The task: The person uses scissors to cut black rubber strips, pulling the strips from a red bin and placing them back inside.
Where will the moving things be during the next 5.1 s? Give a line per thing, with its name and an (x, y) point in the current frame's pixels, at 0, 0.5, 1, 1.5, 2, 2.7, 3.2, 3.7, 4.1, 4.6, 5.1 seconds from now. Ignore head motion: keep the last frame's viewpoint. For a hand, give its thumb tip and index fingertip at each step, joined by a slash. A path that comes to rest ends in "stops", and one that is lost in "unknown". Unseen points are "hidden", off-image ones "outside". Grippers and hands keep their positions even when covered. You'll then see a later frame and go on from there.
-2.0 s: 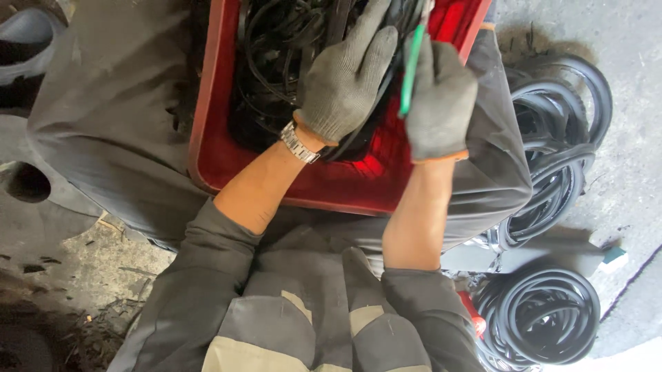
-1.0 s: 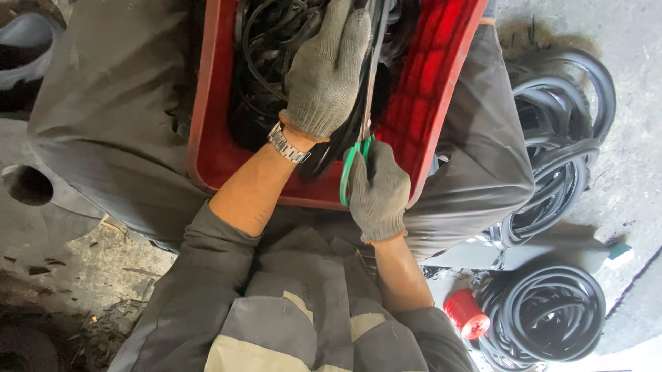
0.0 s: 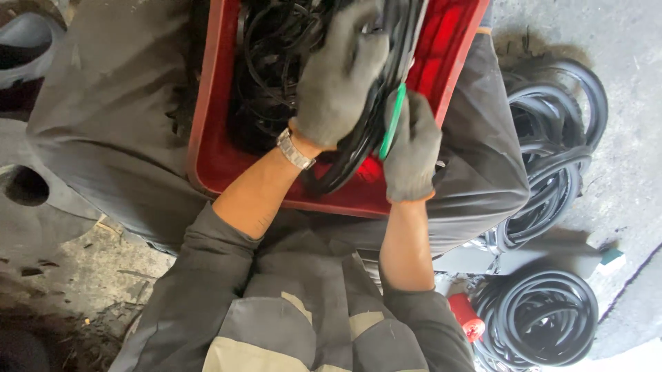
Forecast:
green-handled scissors: (404, 74) (405, 152) (368, 136) (363, 123) (359, 116) (369, 84) (421, 20) (382, 111) (365, 141) (358, 134) (360, 116)
black rubber ring: (381, 93) (434, 85) (379, 67) (371, 66) (370, 64) (365, 69) (386, 77) (371, 86) (365, 90) (366, 78) (361, 79)
left hand: (381, 39)/outside (432, 39)/outside (377, 20)/outside (368, 26)/(365, 8) (368, 29)/(356, 28) (369, 25)/(361, 23) (389, 37)/outside (380, 29)/outside (366, 42)/outside (355, 42)/(356, 5) (358, 28)/(355, 19)
right hand: (400, 96)/(390, 95) (405, 158)/(394, 156) (359, 161)/(371, 144) (351, 146)/(363, 136) (348, 136)/(357, 133) (362, 99)/(366, 107) (421, 30)/(417, 52) (377, 135)/(373, 138) (357, 166)/(363, 161) (348, 156)/(358, 152) (352, 136)/(356, 138)

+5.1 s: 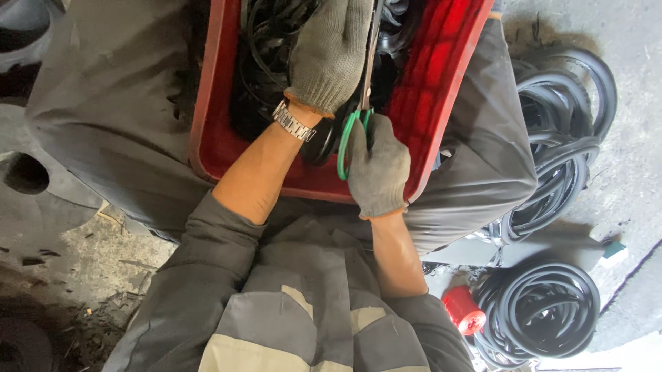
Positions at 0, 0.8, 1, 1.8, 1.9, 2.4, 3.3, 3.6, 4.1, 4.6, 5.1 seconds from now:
green-handled scissors: (365, 101) (409, 87) (431, 107) (373, 120) (373, 116) (372, 100) (415, 28) (428, 30) (391, 128) (416, 151) (375, 146)
black rubber ring: (366, 62) (388, 81) (434, 76) (390, 56) (388, 52) (377, 51) (386, 59) (399, 48) (386, 75) (383, 77) (396, 71)
left hand: (365, 5)/outside outside (439, 23)/outside (387, 8)/outside (382, 11)/outside (379, 25)/outside (392, 17)/outside (399, 37)/outside (406, 15)/outside (394, 16)/outside (399, 18)/outside
right hand: (357, 122)/(361, 125) (406, 112)/(393, 113) (425, 130)/(409, 122) (363, 144)/(374, 133) (361, 140)/(374, 130) (357, 122)/(370, 122) (408, 48)/(411, 64) (421, 58)/(420, 69) (386, 152)/(376, 152) (409, 170)/(395, 164) (366, 170)/(379, 157)

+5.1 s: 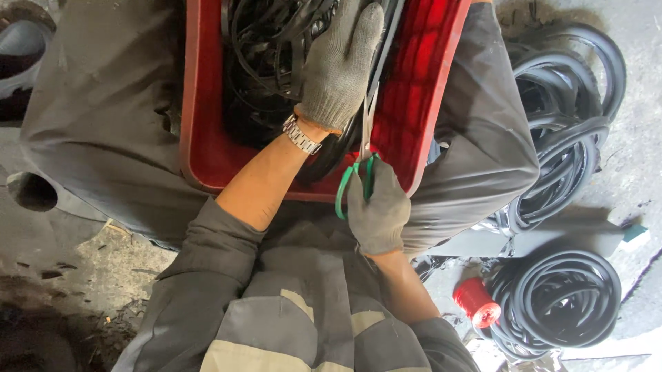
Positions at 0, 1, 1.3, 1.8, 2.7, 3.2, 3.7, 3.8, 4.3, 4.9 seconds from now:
green-handled scissors: (365, 148) (373, 102) (410, 65) (407, 121) (363, 127) (352, 114) (376, 69) (386, 51) (386, 94) (362, 132)
black rubber ring: (376, 72) (373, 69) (381, 81) (383, 80) (374, 60) (362, 57) (370, 60) (373, 53) (379, 76) (363, 76)
left hand: (373, 19)/outside (368, 29)/outside (381, 43)/outside outside (372, 44)/(367, 17) (355, 11)/outside (368, 19)/outside (373, 24)/outside (384, 32)/outside (347, 21)/outside
right hand: (358, 173)/(370, 159) (364, 123)/(374, 125) (406, 90)/(398, 93) (402, 142)/(387, 139) (353, 151)/(368, 139) (345, 137)/(356, 134) (374, 88)/(381, 90) (385, 72)/(391, 74) (386, 115)/(378, 110) (359, 159)/(365, 151)

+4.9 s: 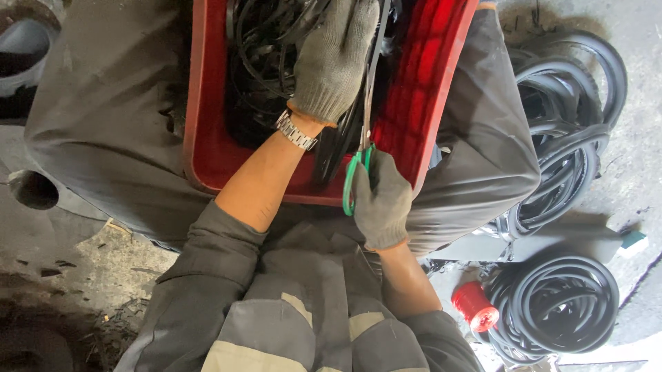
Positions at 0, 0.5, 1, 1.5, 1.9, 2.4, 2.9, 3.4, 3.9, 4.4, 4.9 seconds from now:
green-handled scissors: (365, 137) (368, 121) (418, 75) (403, 91) (377, 95) (387, 90) (367, 88) (384, 14) (335, 40) stops
black rubber ring: (365, 83) (367, 71) (348, 79) (337, 143) (388, 118) (304, 21) (240, 1) (166, 92) stops
red plastic bin: (319, 85) (319, 85) (319, 85) (319, 85) (319, 85) (319, 85) (319, 85) (319, 85) (319, 85) (252, 88) (328, 104)
left hand: (351, 29)/outside (364, 36)/outside (345, 9)/outside outside outside outside outside outside (52, 106)/(36, 76) (133, 277)/(92, 215) (352, 276)/(348, 211)
right hand: (361, 163)/(367, 155) (359, 143)/(369, 139) (409, 99)/(395, 97) (390, 109)/(385, 105) (371, 111)/(374, 108) (377, 107)/(379, 102) (350, 106)/(366, 101) (393, 45)/(412, 22) (341, 162)/(348, 147) (286, 180)/(302, 160) (324, 180)/(338, 160)

